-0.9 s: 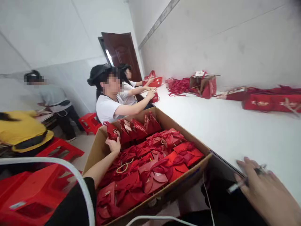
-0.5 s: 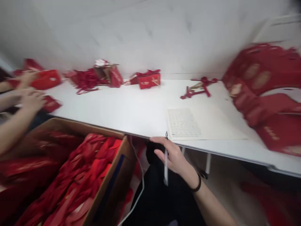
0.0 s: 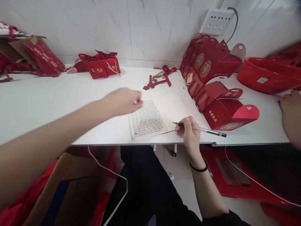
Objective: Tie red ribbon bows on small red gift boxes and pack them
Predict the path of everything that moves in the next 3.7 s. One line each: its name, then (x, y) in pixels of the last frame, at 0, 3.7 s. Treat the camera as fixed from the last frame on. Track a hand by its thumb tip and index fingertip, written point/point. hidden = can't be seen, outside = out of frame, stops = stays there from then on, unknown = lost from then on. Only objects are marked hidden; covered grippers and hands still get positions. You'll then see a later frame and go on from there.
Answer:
left hand: (145, 102)/(142, 104) (163, 120)/(161, 117)
right hand: (186, 117)/(182, 124) (260, 216)/(200, 193)

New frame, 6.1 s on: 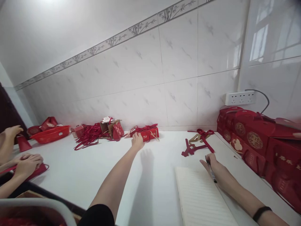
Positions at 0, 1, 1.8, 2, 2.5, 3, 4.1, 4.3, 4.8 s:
black and clear pen: (211, 170) (212, 158) hidden hidden hidden hidden (232, 174) stops
small red gift box with ribbon bow and cord handle: (145, 134) (144, 137) (197, 155) (194, 157) (194, 157) (194, 157) (187, 159) (185, 157) (185, 157)
small red gift box with bow and gold emblem: (135, 132) (137, 130) hidden hidden hidden hidden (176, 141) stops
left hand: (142, 143)/(140, 135) (142, 137)/(139, 129) (193, 165)/(192, 140) (192, 168)/(180, 141) (189, 160)/(186, 159) (181, 162)/(173, 161) (185, 153)/(184, 155) (183, 151)/(182, 153) (183, 155)/(183, 153)
right hand: (202, 159)/(203, 160) (216, 166)/(213, 165) (203, 144)/(198, 146) (201, 148)/(201, 147) (204, 148)/(203, 153) (205, 149)/(204, 153) (197, 155)/(201, 162) (194, 160)/(200, 167) (194, 164)/(201, 172)

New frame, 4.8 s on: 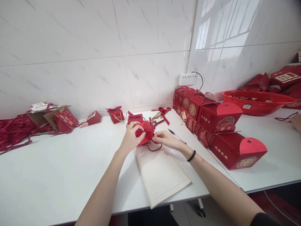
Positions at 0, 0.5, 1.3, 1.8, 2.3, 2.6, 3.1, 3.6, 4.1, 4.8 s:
small red gift box with ribbon bow and cord handle: (145, 134) (147, 134) (146, 134) (149, 136) (149, 133) (150, 132) (147, 135) (150, 137) (151, 137) (154, 138)
left hand: (143, 133)/(143, 131) (143, 132)/(143, 133) (143, 133)/(143, 132) (144, 134)/(149, 133) (142, 129)/(146, 129) (142, 130)/(145, 130) (133, 126)/(139, 125) (145, 133)/(144, 131) (146, 134)/(146, 135) (151, 138)/(148, 137)
right hand: (152, 138)/(157, 143) (154, 139)/(159, 141) (159, 144)/(165, 151) (133, 154)/(133, 158) (141, 142)/(140, 151) (139, 144)/(140, 149) (138, 151)/(139, 158) (144, 155)/(142, 161) (144, 163)/(144, 172) (157, 135)/(160, 131)

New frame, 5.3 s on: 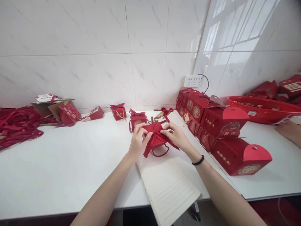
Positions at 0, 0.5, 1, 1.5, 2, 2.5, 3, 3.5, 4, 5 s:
right hand: (161, 130)/(163, 131) (166, 127)/(165, 129) (162, 131)/(163, 128) (165, 132)/(166, 132) (166, 131)/(171, 137) (164, 132)/(165, 133) (162, 133)/(164, 131) (163, 129)/(163, 130) (162, 131)/(160, 131) (164, 129)/(168, 132)

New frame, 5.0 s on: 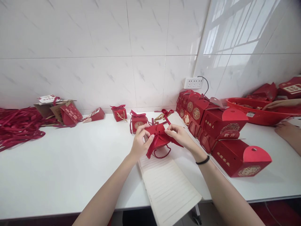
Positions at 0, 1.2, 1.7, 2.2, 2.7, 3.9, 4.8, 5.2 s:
small red gift box with ribbon bow and cord handle: (158, 137) (156, 137) (153, 136) (152, 137) (149, 138) (154, 135) stops
left hand: (152, 135)/(149, 139) (146, 132)/(145, 138) (144, 130)/(142, 137) (144, 131)/(141, 137) (146, 132)/(142, 137) (152, 134)/(153, 134) (152, 134)/(153, 135) (147, 132)/(144, 135)
right hand: (164, 130)/(169, 133) (163, 130)/(169, 135) (160, 136)/(165, 133) (159, 141)/(165, 145) (154, 137)/(155, 135) (148, 150)/(146, 152) (160, 135)/(165, 139) (161, 129)/(167, 136)

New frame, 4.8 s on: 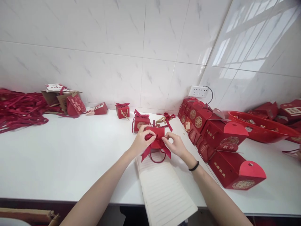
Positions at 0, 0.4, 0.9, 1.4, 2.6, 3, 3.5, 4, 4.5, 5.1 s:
left hand: (154, 136)/(155, 137) (149, 133)/(146, 136) (148, 131)/(146, 136) (148, 131)/(147, 136) (148, 132)/(145, 136) stops

